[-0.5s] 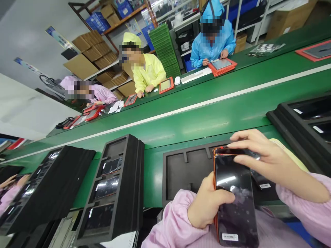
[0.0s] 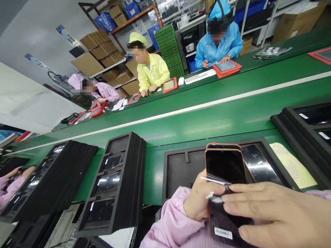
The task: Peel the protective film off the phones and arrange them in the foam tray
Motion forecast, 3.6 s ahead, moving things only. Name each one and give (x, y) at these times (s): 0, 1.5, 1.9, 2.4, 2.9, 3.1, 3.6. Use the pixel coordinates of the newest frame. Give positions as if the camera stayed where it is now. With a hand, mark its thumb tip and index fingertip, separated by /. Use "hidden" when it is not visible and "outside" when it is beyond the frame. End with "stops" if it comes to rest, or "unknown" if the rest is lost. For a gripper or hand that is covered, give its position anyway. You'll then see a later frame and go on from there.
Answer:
black foam tray: (222, 169) (222, 169) (222, 169) (222, 169) (222, 169) (222, 169) (267, 173)
orange-edged phone: (228, 195) (203, 172) (197, 172) (197, 172) (197, 172) (197, 172) (237, 168)
orange-edged phone: (226, 186) (175, 176) (213, 195) (214, 190) (181, 178) (173, 175) (197, 157)
orange-edged phone: hidden (230, 168) (230, 168) (230, 168) (230, 168) (230, 168) (266, 165)
orange-edged phone: (260, 165) (260, 165) (260, 165) (260, 165) (260, 165) (260, 165) outside
left hand: (227, 187)/(227, 175) (174, 175)/(172, 170) (213, 198)/(214, 184) (205, 173)/(212, 177) (176, 174)/(178, 166) (171, 169)/(168, 157) (164, 167)/(160, 159)
right hand: (272, 230)/(244, 230) (207, 165)/(213, 168) (207, 152)/(206, 153) (238, 204)/(222, 211) (243, 179)/(241, 179) (249, 197)/(244, 191) (316, 214)/(298, 207)

